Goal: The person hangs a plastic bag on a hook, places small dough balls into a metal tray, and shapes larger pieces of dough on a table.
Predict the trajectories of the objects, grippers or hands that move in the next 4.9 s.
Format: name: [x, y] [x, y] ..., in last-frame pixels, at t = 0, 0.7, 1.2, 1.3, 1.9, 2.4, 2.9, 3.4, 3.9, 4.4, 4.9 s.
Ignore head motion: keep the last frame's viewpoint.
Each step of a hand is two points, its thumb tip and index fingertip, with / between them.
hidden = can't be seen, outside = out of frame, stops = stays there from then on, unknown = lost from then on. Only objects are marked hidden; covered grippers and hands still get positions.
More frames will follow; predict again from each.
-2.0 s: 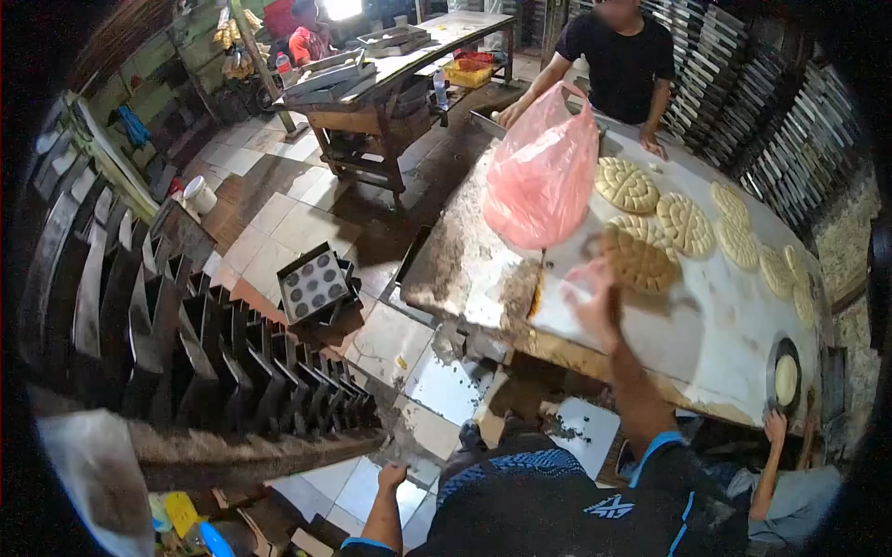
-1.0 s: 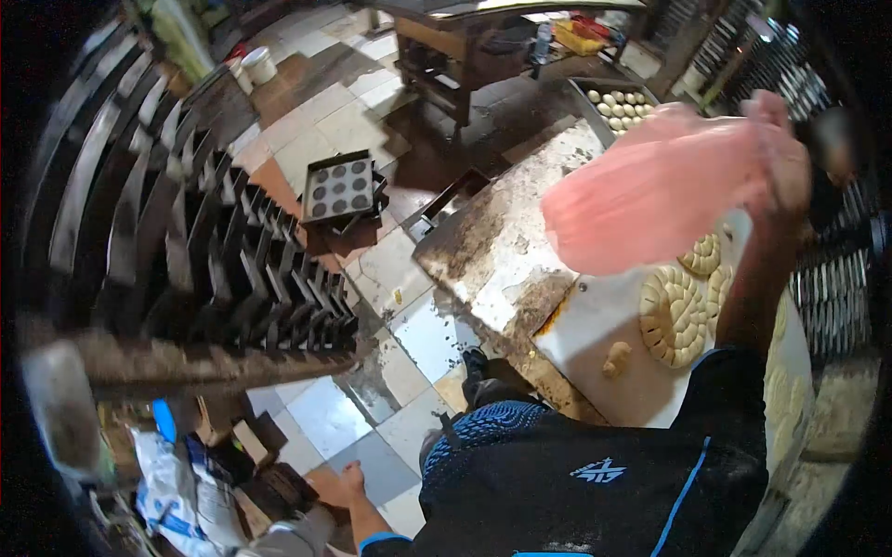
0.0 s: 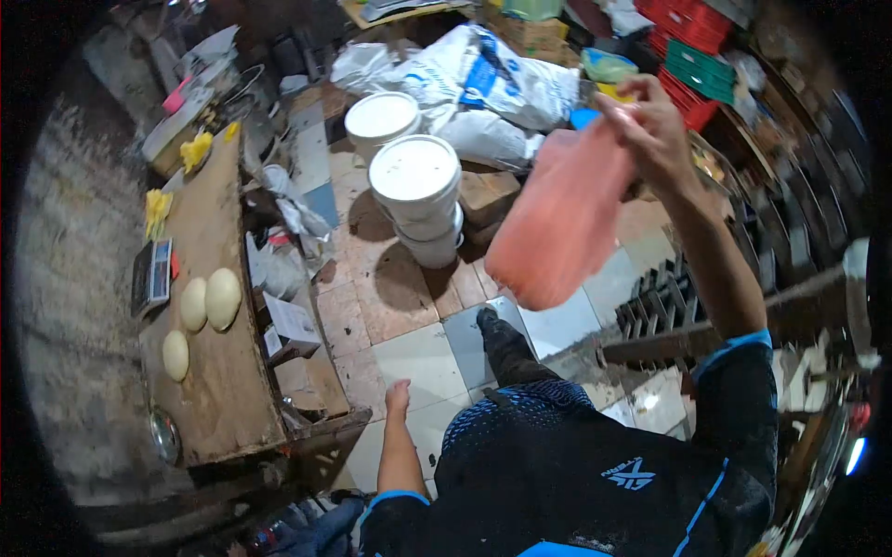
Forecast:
pink plastic bag: [560, 216] [412, 141] [433, 155] [433, 155] [433, 155] [433, 155] [433, 155] hidden hidden hidden hidden
deep metal baking tray: hidden hidden hidden hidden hidden hidden hidden hidden [759, 526] [724, 538] [725, 538]
left hand: [407, 381]/[407, 383] [422, 420]/[430, 423] [379, 371]/[384, 376] [382, 359]/[385, 367] [494, 364]/[488, 371] unknown
right hand: [600, 108]/[620, 135] [405, 81]/[408, 74] [508, 253]/[490, 233] [514, 280]/[501, 259] [809, 367]/[804, 381] unknown

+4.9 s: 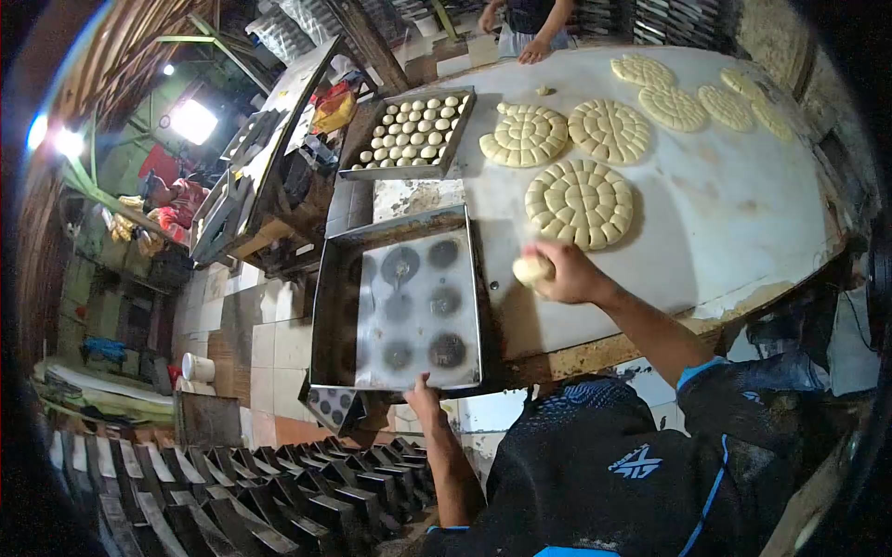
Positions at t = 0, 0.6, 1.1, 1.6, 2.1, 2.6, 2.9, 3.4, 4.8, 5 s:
ragged dough scrap: [531, 269] [504, 218] stops
small dough ball: hidden hidden hidden hidden [556, 296] [511, 327] hidden hidden [456, 352] [455, 356]
small dough ball: hidden hidden hidden hidden [566, 299] [630, 275] hidden hidden [458, 328] [458, 328]
left hand: [420, 373]/[421, 380] [513, 385]/[498, 371] [502, 168]/[500, 175] [498, 166]/[489, 181] [567, 284]/[562, 278] [512, 317]/[508, 317] [559, 318]/[551, 309] [562, 306]/[561, 300] [451, 354]/[411, 319] [449, 333]/[416, 311]
right hand: [541, 279]/[531, 256] [616, 284]/[620, 279] [689, 250]/[694, 254] [693, 226]/[697, 230] [633, 288]/[621, 290] [622, 276]/[630, 261] [670, 287]/[673, 284] [670, 252]/[672, 246] [468, 328]/[462, 317] [561, 289]/[563, 285]

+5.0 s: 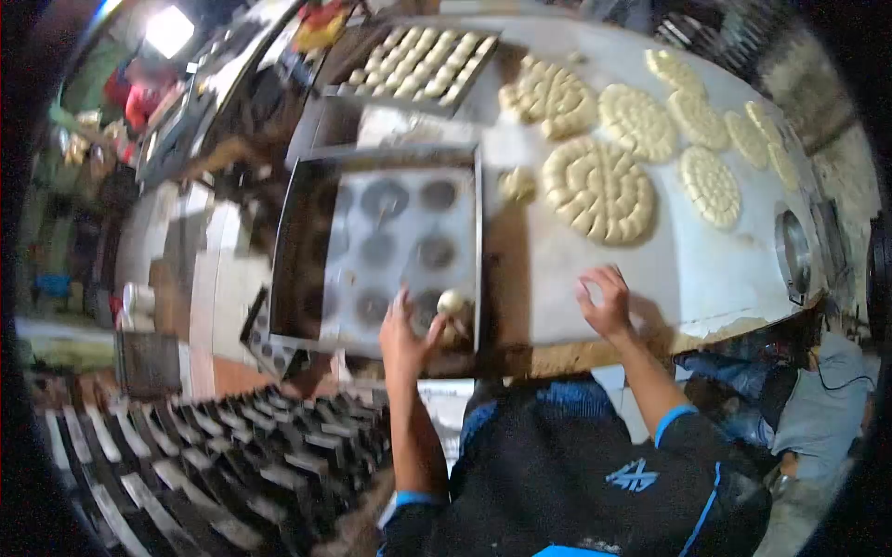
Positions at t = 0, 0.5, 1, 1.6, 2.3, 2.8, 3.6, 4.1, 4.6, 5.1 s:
small dough ball: hidden hidden [545, 151] [558, 348] hidden hidden hidden hidden hidden hidden
small dough ball: hidden hidden [533, 153] [595, 319] [678, 298] [677, 288] [675, 271] [429, 292] hidden hidden
left hand: [447, 314]/[409, 283] [568, 125]/[536, 120] [559, 151]/[548, 148] [570, 359]/[566, 350] [573, 310]/[570, 289] [563, 279]/[556, 273] [575, 318]/[581, 293] [397, 321]/[382, 300] [518, 177]/[511, 157] [498, 97]/[496, 108]
right hand: [582, 286]/[585, 282] [681, 280]/[682, 283] [685, 281]/[685, 284] [604, 342]/[616, 323] [691, 278]/[695, 275] [681, 261]/[685, 257] [666, 268]/[669, 267] [422, 311]/[412, 294] [640, 277]/[642, 279] [668, 285]/[674, 286]

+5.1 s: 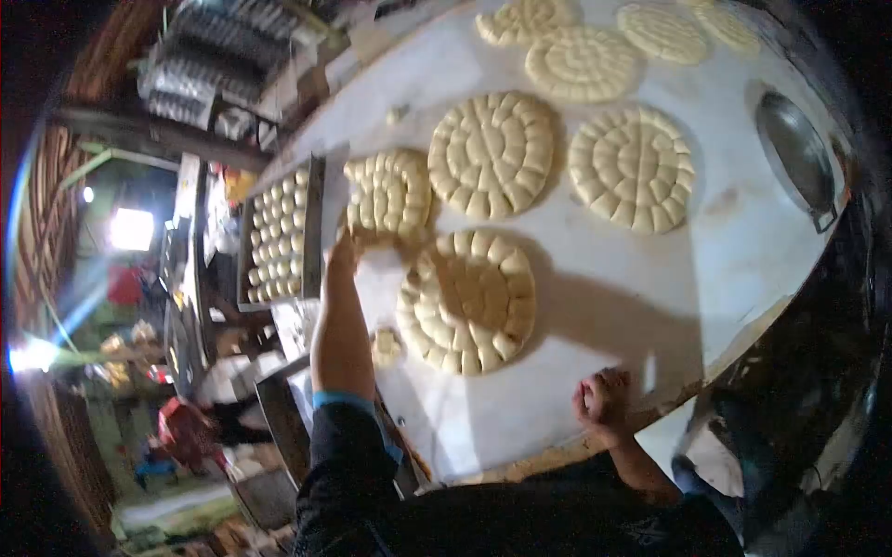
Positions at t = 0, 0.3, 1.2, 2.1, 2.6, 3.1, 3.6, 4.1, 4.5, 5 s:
small dough ball: hidden [369, 279] hidden hidden hidden [352, 476] stops
small dough ball: hidden [358, 249] [617, 381] hidden hidden [348, 459] stops
small dough ball: hidden hidden hidden hidden hidden hidden hidden hidden [428, 279] [446, 483]
small dough ball: hidden hidden hidden hidden hidden hidden hidden hidden [446, 276] [494, 454]
left hand: [349, 230]/[359, 235] [354, 269]/[364, 265] [455, 471]/[451, 465] [498, 411]/[491, 406] [476, 433]/[470, 416] [352, 480]/[338, 470] [365, 463]/[345, 443] [424, 198]/[417, 215] [424, 267]/[423, 271] [439, 487]/[430, 479]
right hand: [581, 388]/[587, 390] [579, 393]/[587, 393] [604, 406]/[611, 390] [577, 364]/[578, 357] [575, 337]/[572, 330] [336, 489]/[322, 481] [503, 380]/[506, 379] [595, 353]/[599, 355] [590, 345]/[595, 343] [505, 485]/[510, 468]

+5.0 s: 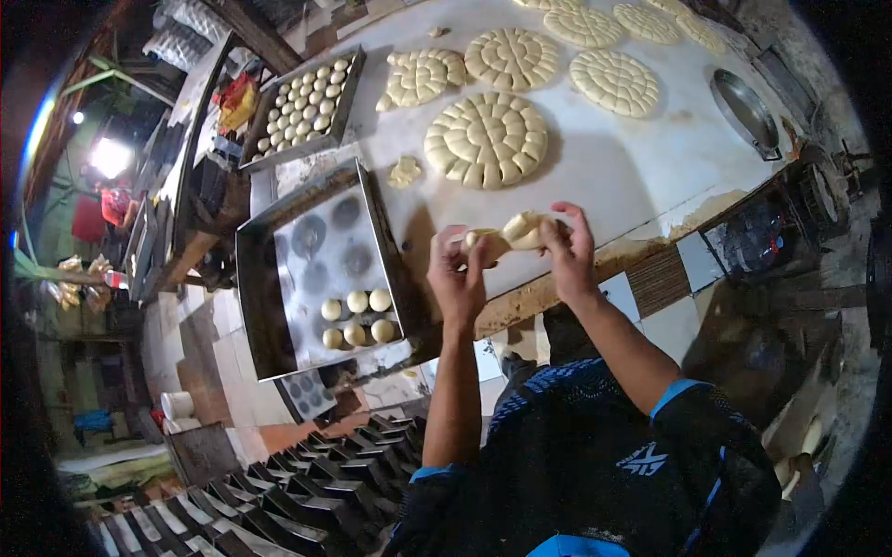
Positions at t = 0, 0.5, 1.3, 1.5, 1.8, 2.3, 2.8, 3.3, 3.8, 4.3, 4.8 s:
small dough ball: [482, 244] hidden hidden hidden hidden hidden [313, 349] stops
small dough ball: [525, 230] [619, 207] hidden hidden hidden [305, 318] stops
small dough ball: hidden hidden hidden hidden hidden hidden hidden hidden [411, 138] [453, 256] hidden
small dough ball: hidden hidden hidden hidden hidden hidden hidden hidden [414, 133] [511, 240] [614, 201]
left hand: [478, 240]/[467, 232] [482, 243]/[463, 231] [505, 240]/[500, 235] [458, 214]/[450, 211] [490, 274]/[493, 253] [308, 346]/[294, 334] [392, 173]/[387, 163] [424, 94]/[405, 100] [410, 131]/[409, 123] [463, 260]/[443, 257] [490, 222]/[468, 215]
right hand: [554, 219]/[554, 209] [612, 186]/[618, 181] [598, 183]/[599, 178] [585, 140]/[586, 137] [592, 179]/[591, 175] [291, 333]/[277, 319] [541, 189]/[544, 187] [615, 186]/[619, 185] [604, 187]/[604, 193] [517, 235]/[529, 219] [610, 177]/[614, 173]

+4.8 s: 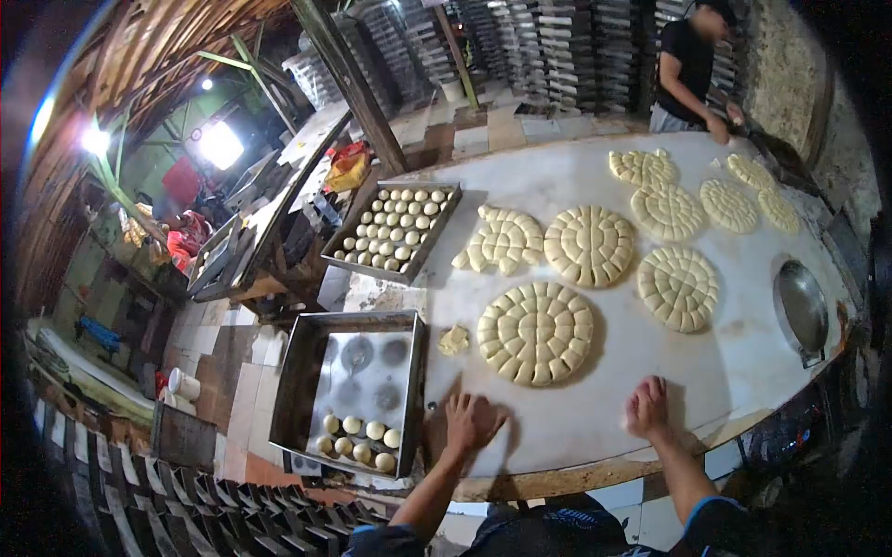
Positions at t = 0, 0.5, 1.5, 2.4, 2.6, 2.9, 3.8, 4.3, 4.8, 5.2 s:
small dough ball: [629, 419] [612, 411] [576, 394] [312, 435] stops
small dough ball: hidden hidden hidden hidden [462, 243] [467, 269] [493, 396] hidden hidden hidden
small dough ball: hidden hidden hidden hidden [462, 254] [470, 280] [509, 405] hidden hidden hidden
left hand: [505, 418]/[489, 405] [501, 403]/[498, 398] [330, 442]/[322, 422] [442, 311]/[449, 290] [464, 259]/[461, 238] [462, 283]/[456, 278] [500, 413]/[498, 381] [492, 456]/[492, 444] [512, 440]/[511, 429] [500, 441]/[504, 434]
right hand: [630, 401]/[635, 399] [617, 372]/[620, 369] [559, 389]/[556, 388] [588, 402]/[591, 401] [630, 414]/[634, 416] [639, 401]/[643, 404] [559, 435]/[549, 427] [622, 436]/[628, 432] [611, 427]/[614, 420] [606, 402]/[608, 398]

